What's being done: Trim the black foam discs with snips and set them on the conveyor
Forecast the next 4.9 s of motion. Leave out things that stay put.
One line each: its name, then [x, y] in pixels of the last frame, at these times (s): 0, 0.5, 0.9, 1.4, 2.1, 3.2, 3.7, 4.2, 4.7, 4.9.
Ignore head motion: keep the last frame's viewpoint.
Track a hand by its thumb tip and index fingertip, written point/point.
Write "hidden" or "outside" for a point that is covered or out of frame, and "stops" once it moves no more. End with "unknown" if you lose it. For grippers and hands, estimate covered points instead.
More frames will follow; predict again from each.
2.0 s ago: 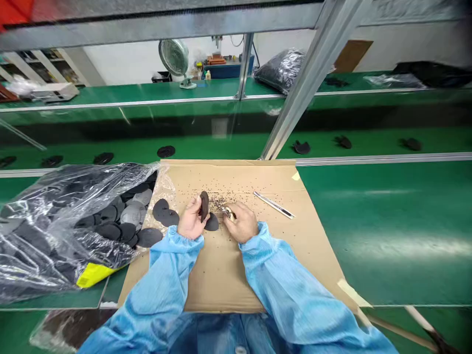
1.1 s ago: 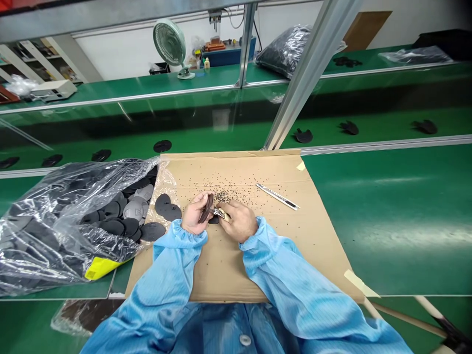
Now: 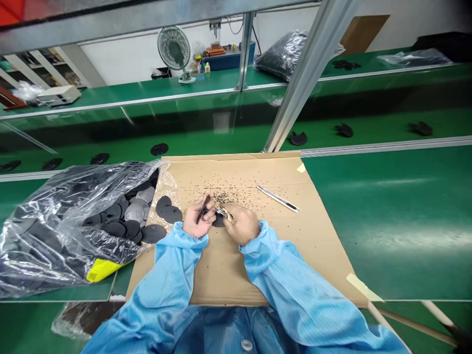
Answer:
metal snips with pale handles: [224, 213] [224, 211] [219, 216] [246, 203] [241, 204] [240, 209] [238, 214] [241, 211] stops
black curved slotted disc: [204, 207] [196, 203] [197, 187] [207, 195] [214, 202] [218, 203] [221, 207] [226, 205] [231, 197] [233, 198]
flat black foam disc: [218, 220] [218, 220] [213, 217] [228, 199] [227, 202] [220, 203] [222, 207] [226, 204] hidden hidden
left hand: [209, 199]/[212, 197] [203, 194]/[206, 193] [195, 188]/[189, 191] [216, 198]/[215, 194] [224, 205]/[224, 196] [221, 200]/[220, 199] [220, 204]/[223, 199] [217, 200]/[218, 197] [219, 192]/[221, 187] [219, 192]/[221, 187]
right hand: [227, 216]/[219, 209] [222, 214]/[220, 207] [217, 218]/[216, 210] [233, 201]/[236, 200] [229, 202]/[231, 200] [229, 205]/[226, 203] [228, 208]/[223, 206] [229, 208]/[229, 202] stops

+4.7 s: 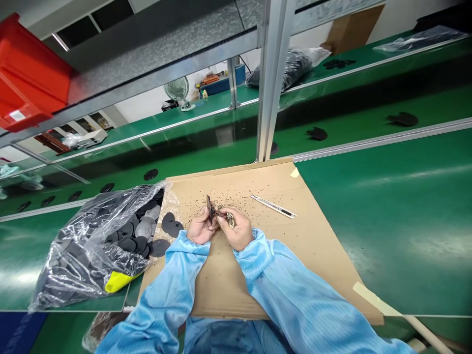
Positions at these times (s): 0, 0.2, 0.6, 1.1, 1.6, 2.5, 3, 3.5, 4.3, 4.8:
metal snips with pale handles: [231, 220] [230, 220] [235, 214] [238, 212] [236, 214] [245, 210] [241, 209] [238, 208] hidden hidden
black curved slotted disc: [210, 208] [210, 209] [207, 209] [182, 158] [183, 149] [184, 147] [181, 150] [167, 170] stops
left hand: [211, 206]/[215, 200] [211, 205]/[214, 200] [209, 206]/[212, 202] [187, 167]/[180, 152] [186, 227]/[182, 214] [190, 156]/[186, 152] [191, 150]/[186, 156] [173, 171]/[170, 168] [194, 240]/[190, 231] [191, 239]/[194, 227]
right hand: [220, 217]/[219, 214] [219, 217]/[219, 214] [225, 211]/[225, 209] [227, 210]/[228, 208] [225, 210]/[227, 209] [234, 206]/[235, 207] [230, 205]/[230, 207] [226, 205]/[229, 207] unknown

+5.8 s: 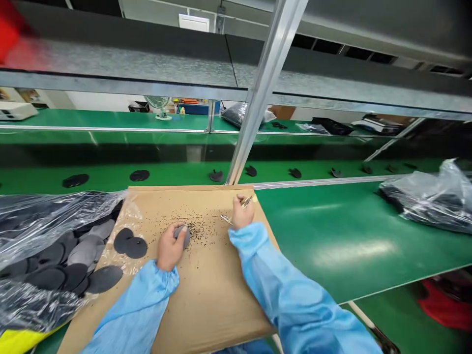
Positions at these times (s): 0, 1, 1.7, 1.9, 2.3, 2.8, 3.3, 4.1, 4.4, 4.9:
metal snips with pale handles: [246, 202] [204, 172] [183, 248] [207, 230] [196, 226] [196, 230] [197, 228] [200, 226] [198, 230] [189, 240]
black curved slotted disc: [216, 176] [211, 164] [173, 228] [175, 219] [176, 219] [175, 219] [174, 218] [169, 221] [170, 221] [172, 230]
left hand: [185, 229]/[183, 224] [190, 232]/[190, 230] [165, 228]/[167, 227] [174, 229]/[169, 225] [178, 225]/[175, 221] [177, 226]/[175, 219] [177, 225]/[174, 219] [172, 221]/[168, 214] [171, 220]/[168, 219] [175, 224]/[176, 219]
right hand: [237, 197]/[237, 198] [201, 175]/[205, 170] [174, 249]/[172, 235] [199, 227]/[198, 227] [193, 229]/[194, 215] [192, 231]/[192, 217] [199, 230]/[193, 218] [193, 231]/[193, 219] [192, 235]/[190, 221] [188, 244]/[182, 230]

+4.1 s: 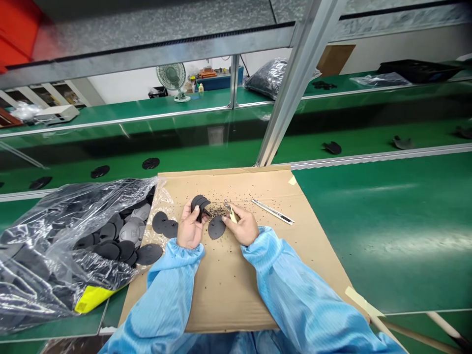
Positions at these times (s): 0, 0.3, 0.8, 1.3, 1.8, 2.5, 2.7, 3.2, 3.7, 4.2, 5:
metal snips with pale handles: [231, 211] [228, 216] [220, 225] [218, 228] [223, 221] [208, 229] [210, 229] [230, 223] [234, 213] [235, 212] [231, 223]
flat black foam disc: [217, 227] [217, 227] [217, 227] [217, 227] [217, 227] [210, 233] [212, 236] [215, 215] [218, 215] [220, 219] [216, 219]
black curved slotted disc: [199, 206] [200, 207] [202, 216] [205, 219] [202, 213] [193, 205] [193, 205] [204, 211] [206, 214] [209, 217] [214, 218]
left hand: [202, 207]/[197, 200] [201, 206]/[197, 204] [205, 209]/[205, 204] [207, 211]/[208, 207] [202, 207]/[202, 204] [201, 208]/[198, 209] [199, 206]/[197, 209] [214, 214]/[214, 211] [217, 217]/[215, 209] [218, 218]/[217, 212] [214, 215]/[216, 216]
right hand: [224, 217]/[222, 204] [223, 220]/[219, 207] [219, 229]/[212, 215] [221, 233]/[210, 219] [224, 227]/[216, 216] [212, 232]/[205, 225] [213, 230]/[207, 226] [224, 221]/[219, 216] [222, 216]/[224, 209] [220, 218]/[226, 214] [222, 220]/[219, 219]

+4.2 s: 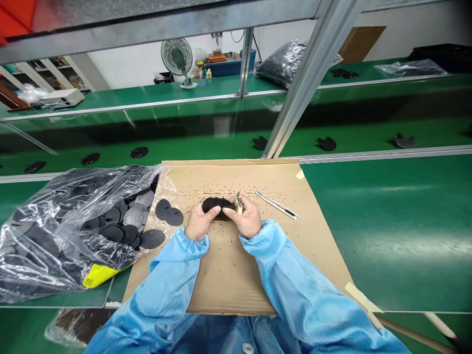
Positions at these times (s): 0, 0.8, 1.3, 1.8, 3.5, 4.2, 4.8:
metal snips with pale handles: [239, 204] [234, 214] [238, 206] [238, 207] [244, 203] [232, 210] [222, 213]
black curved slotted disc: [212, 206] [218, 208] [213, 205] [213, 209] [183, 154] stops
black curved slotted disc: [260, 144] [260, 144] [260, 144] [260, 144] [204, 173] [205, 211] [198, 210]
left hand: [220, 208]/[220, 203] [217, 205]/[219, 207] [209, 200]/[213, 197] [207, 203]/[210, 195] [196, 161]/[198, 163] [203, 202]/[203, 195] [204, 203]/[199, 195]
right hand: [223, 208]/[229, 204] [225, 211]/[222, 209] [229, 205]/[228, 202] [228, 207]/[228, 201] [233, 200]/[240, 186] [224, 212]/[226, 193] [220, 219]/[215, 203]

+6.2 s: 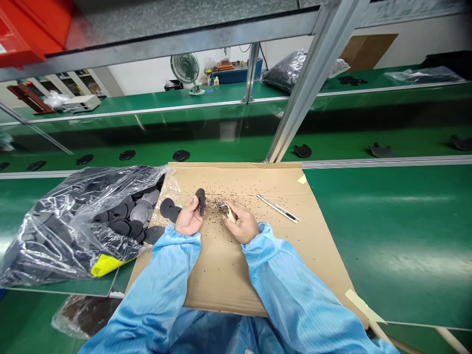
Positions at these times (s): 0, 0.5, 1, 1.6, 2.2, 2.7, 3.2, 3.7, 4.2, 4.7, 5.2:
metal snips with pale handles: [228, 211] [220, 219] [219, 219] [228, 212] [197, 210] [172, 209] [217, 185] [236, 203] stops
black curved slotted disc: [201, 202] [201, 208] [205, 210] [203, 204] [193, 208] [190, 205] [187, 203] [210, 207] [207, 203] [209, 206] [211, 209]
flat black foam disc: [176, 213] [176, 213] [176, 213] [176, 213] [176, 213] [172, 215] [213, 200] [224, 214] [222, 204] [220, 206] [223, 210]
left hand: [200, 197]/[199, 194] [204, 198]/[206, 198] [208, 200]/[209, 200] [204, 197]/[204, 199] [185, 210]/[196, 202] unknown
right hand: [225, 216]/[220, 202] [220, 223]/[213, 209] [222, 225]/[213, 211] [225, 215]/[220, 204] unknown

